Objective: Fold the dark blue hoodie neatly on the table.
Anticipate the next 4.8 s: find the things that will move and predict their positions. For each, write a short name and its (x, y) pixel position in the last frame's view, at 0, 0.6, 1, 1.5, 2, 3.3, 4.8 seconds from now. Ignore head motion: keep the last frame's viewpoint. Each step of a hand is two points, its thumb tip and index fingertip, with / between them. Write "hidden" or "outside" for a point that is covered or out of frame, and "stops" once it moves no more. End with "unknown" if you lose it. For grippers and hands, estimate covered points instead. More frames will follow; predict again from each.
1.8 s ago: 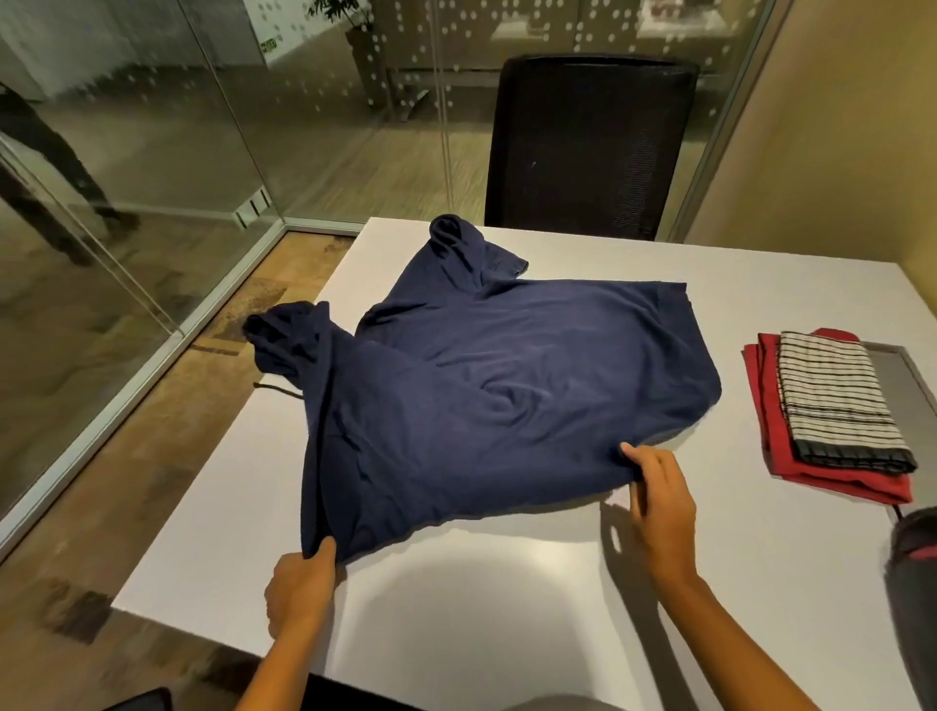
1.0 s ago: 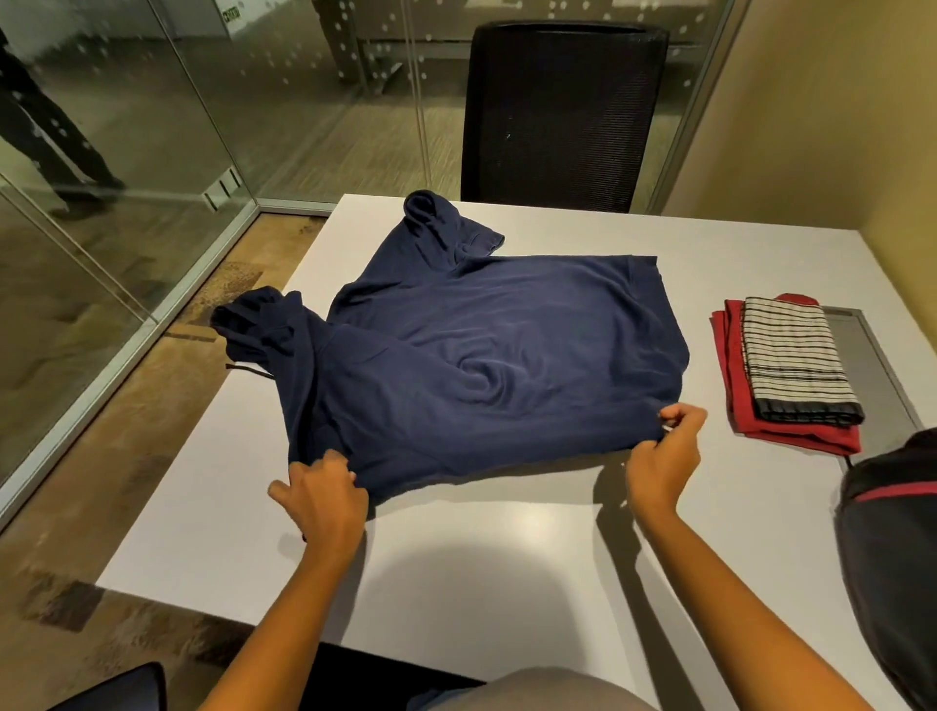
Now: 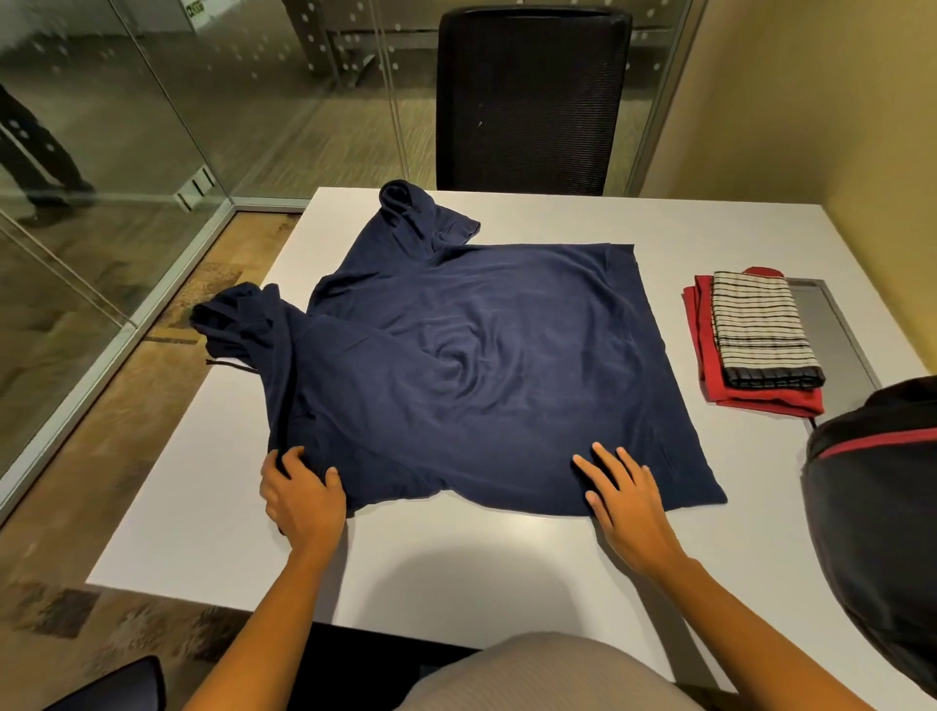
left hand: (332, 473)/(300, 458) (270, 510)/(256, 507) (263, 576)/(222, 590) (290, 555)/(273, 544) (269, 495)/(283, 512) (352, 584)/(333, 571) (365, 500)/(349, 482)
right hand: (594, 485)/(586, 463) (511, 504)/(508, 475) (438, 537)/(404, 496) (441, 540)/(406, 508) (346, 576)/(325, 491) (463, 456)/(462, 420) (685, 433)/(695, 436)

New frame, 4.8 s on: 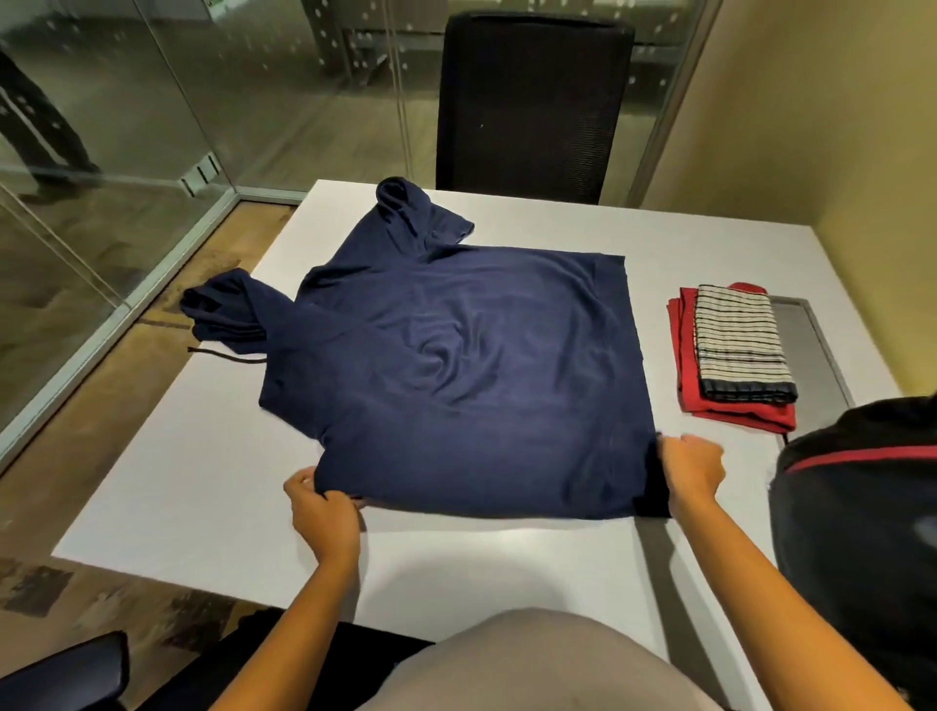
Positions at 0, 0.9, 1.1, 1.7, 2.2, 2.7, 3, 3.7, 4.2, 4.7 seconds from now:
dark blue hoodie: (454, 364) (464, 368) (463, 366) (457, 367) (455, 384) (453, 381) (457, 366) (456, 333) (442, 330) (440, 311)
left hand: (333, 488)/(320, 469) (353, 505)/(333, 486) (339, 499)/(331, 471) (407, 464)/(396, 439) (405, 512)/(397, 501) (388, 396)/(377, 375) (386, 338)/(373, 322) (405, 283)/(383, 263) (403, 282)/(381, 262) (390, 283)/(386, 272)
right hand: (655, 440)/(666, 444) (649, 461)/(668, 463) (666, 471)/(684, 460) (564, 499)/(562, 468) (583, 517)/(578, 485) (528, 403)/(528, 385) (509, 326)/(515, 308) (512, 264)/(524, 254) (461, 205)/(464, 208) (506, 272)/(504, 277)

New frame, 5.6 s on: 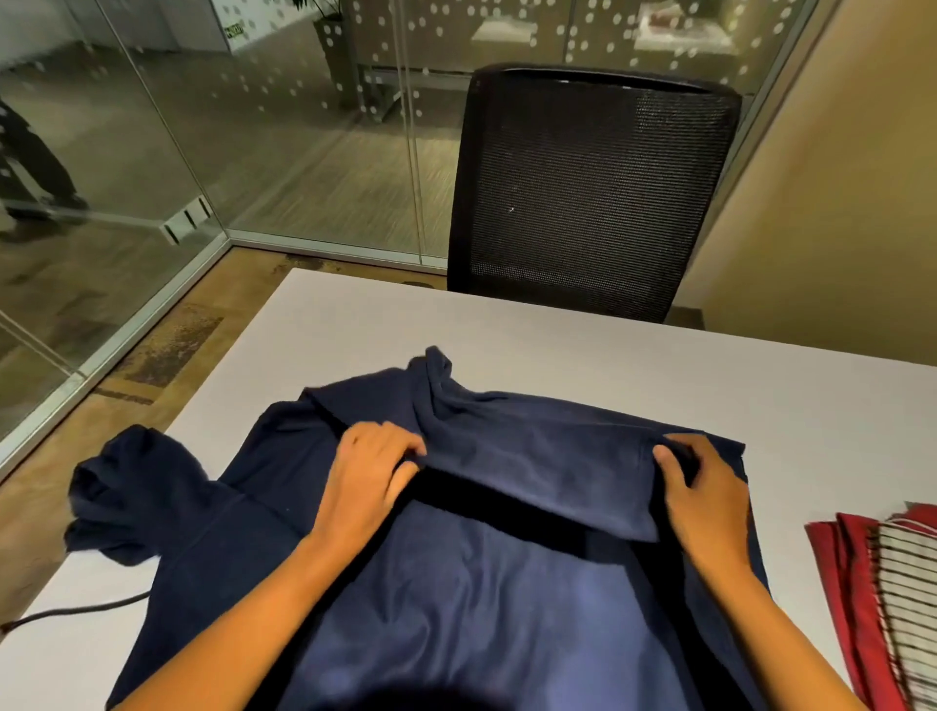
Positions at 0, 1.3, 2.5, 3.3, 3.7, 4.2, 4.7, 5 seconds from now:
dark blue hoodie: (454, 564) (489, 581) (481, 603) (455, 683) (456, 659) (450, 674) (457, 659) (461, 655)
left hand: (417, 456)/(419, 454) (409, 362)/(417, 359) (445, 576)/(434, 529) outside (258, 651)/(220, 605) outside (134, 597)/(106, 589) (58, 591)/(7, 649)
right hand: (665, 445)/(662, 439) (746, 432)/(747, 437) (625, 635)/(629, 571) outside outside/(511, 662) (472, 707)/(486, 623) stops

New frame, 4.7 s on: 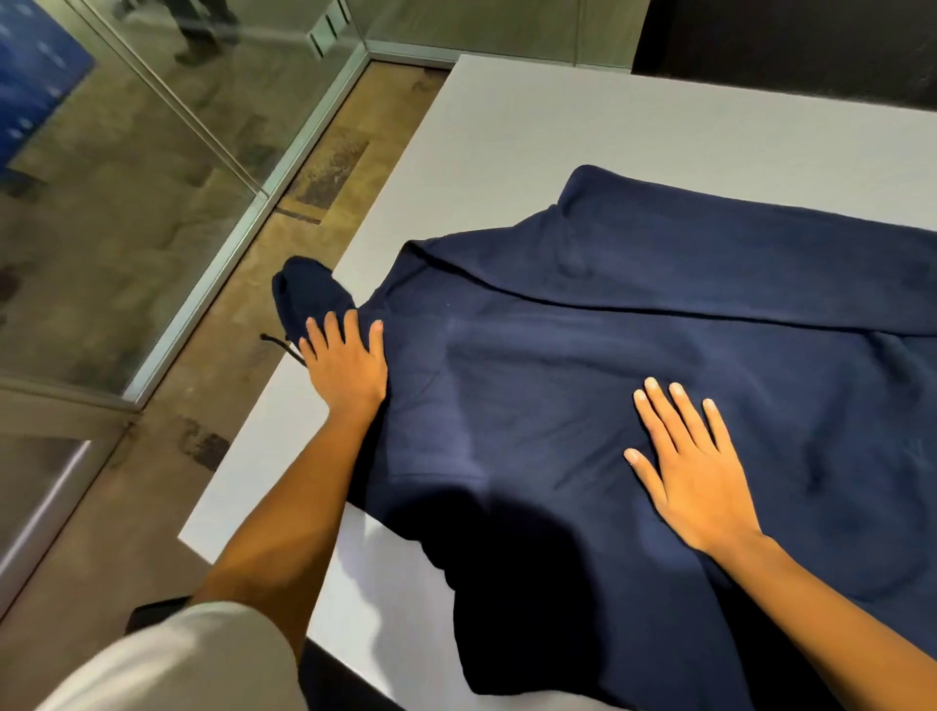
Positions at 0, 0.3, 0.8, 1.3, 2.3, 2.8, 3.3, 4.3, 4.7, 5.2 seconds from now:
dark blue hoodie: (615, 425) (615, 426) (610, 423) (612, 424) (610, 484) (593, 466) (585, 499) (586, 485) (587, 506) (606, 440)
left hand: (371, 330)/(348, 325) (322, 317)/(295, 352) (281, 369)/(277, 380) (277, 384)/(269, 382) (377, 560)/(374, 541) (332, 515)/(323, 519) (451, 624)/(457, 565) outside (503, 679)/(497, 708) (514, 441)/(520, 453)
right hand: (636, 448)/(652, 395) (637, 448)/(651, 394) (636, 450)/(652, 395) (637, 450)/(650, 397) (538, 703)/(538, 663) outside outside/(583, 659) outside outside outside

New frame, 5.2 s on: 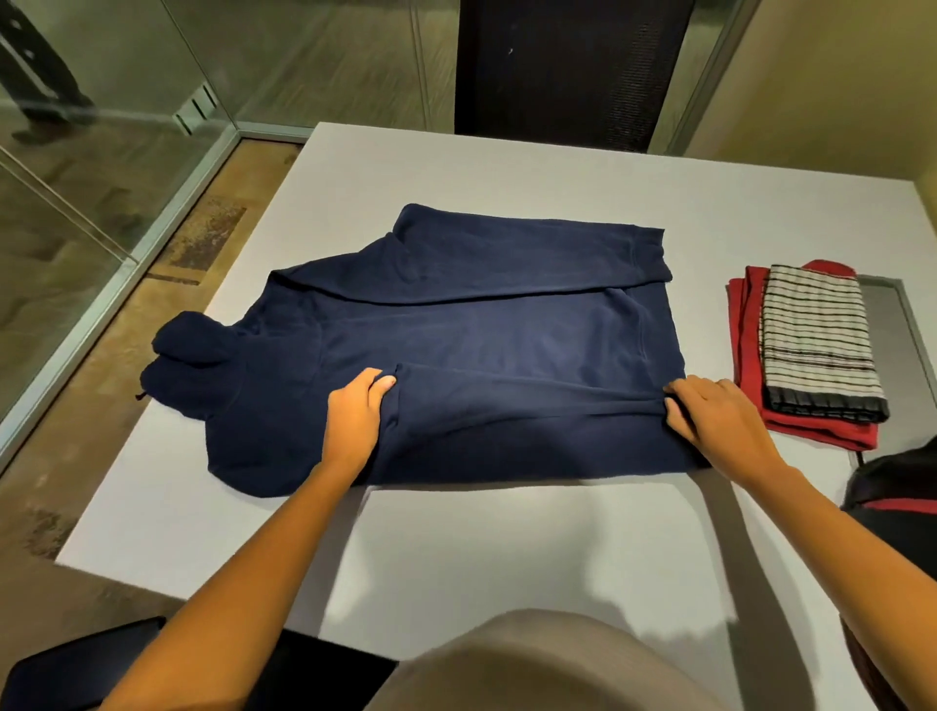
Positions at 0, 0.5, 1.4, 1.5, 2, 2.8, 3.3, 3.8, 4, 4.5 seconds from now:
dark blue hoodie: (447, 359) (447, 352) (449, 346) (449, 346) (471, 392) (467, 410) (451, 403) (448, 400) (449, 402) (460, 412)
left hand: (380, 374)/(387, 385) (405, 401)/(411, 396) (441, 408)/(432, 375) (442, 413)/(434, 379) (457, 481)/(458, 441) (413, 448)/(411, 442) (375, 414)/(368, 392) (366, 456)/(352, 450) (366, 440)/(361, 449) (309, 452)/(314, 462)
right hand: (668, 393)/(673, 396) (647, 364)/(656, 382) (581, 411)/(580, 376) (581, 414)/(581, 379) (612, 494)/(612, 453) (679, 477)/(692, 476) (678, 452)/(684, 430) (704, 513)/(732, 534) (716, 514)/(732, 529) (660, 522)/(648, 512)

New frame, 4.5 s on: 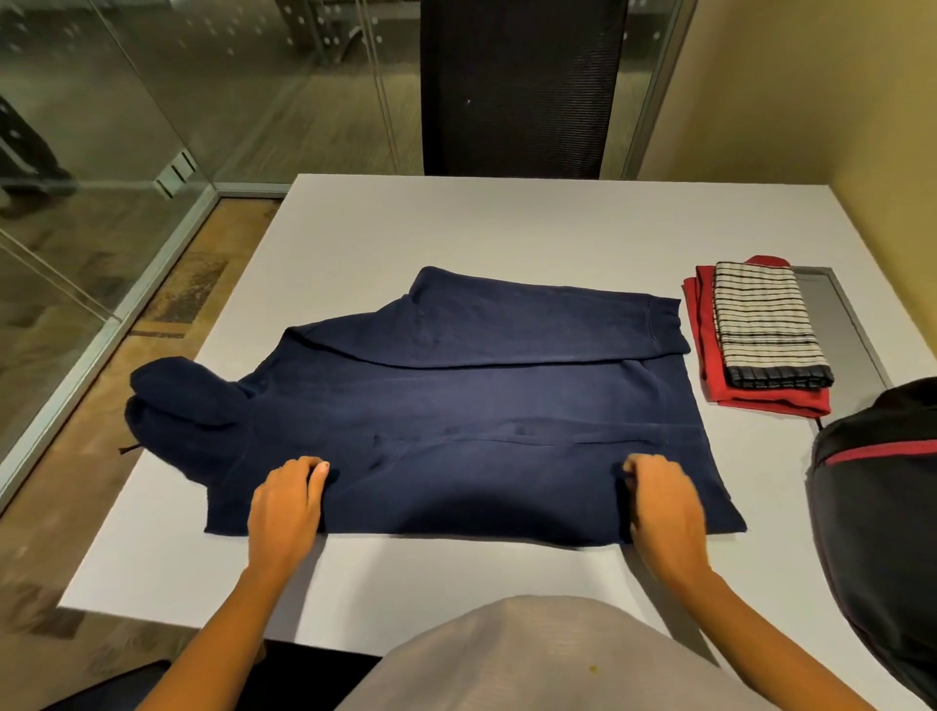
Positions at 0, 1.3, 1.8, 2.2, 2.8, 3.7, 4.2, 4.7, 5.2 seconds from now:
dark blue hoodie: (454, 413) (425, 418) (416, 412) (425, 418) (414, 406) (406, 398) (407, 397) (416, 400) (418, 396)
left hand: (314, 464)/(318, 475) (305, 497)/(309, 465) (325, 411)/(330, 395) (328, 317)/(331, 310) (316, 322)/(317, 321) (334, 314)/(323, 327) (306, 286)/(297, 293) (438, 309)/(435, 278) (437, 304)/(433, 272)
right hand: (648, 498)/(636, 489) (360, 466)/(361, 428) (450, 354)/(455, 331) (435, 292)/(417, 278) (413, 272)/(411, 265) (409, 288)/(412, 271) (445, 276)/(458, 261) (549, 308)/(558, 285) (559, 313)/(575, 288)

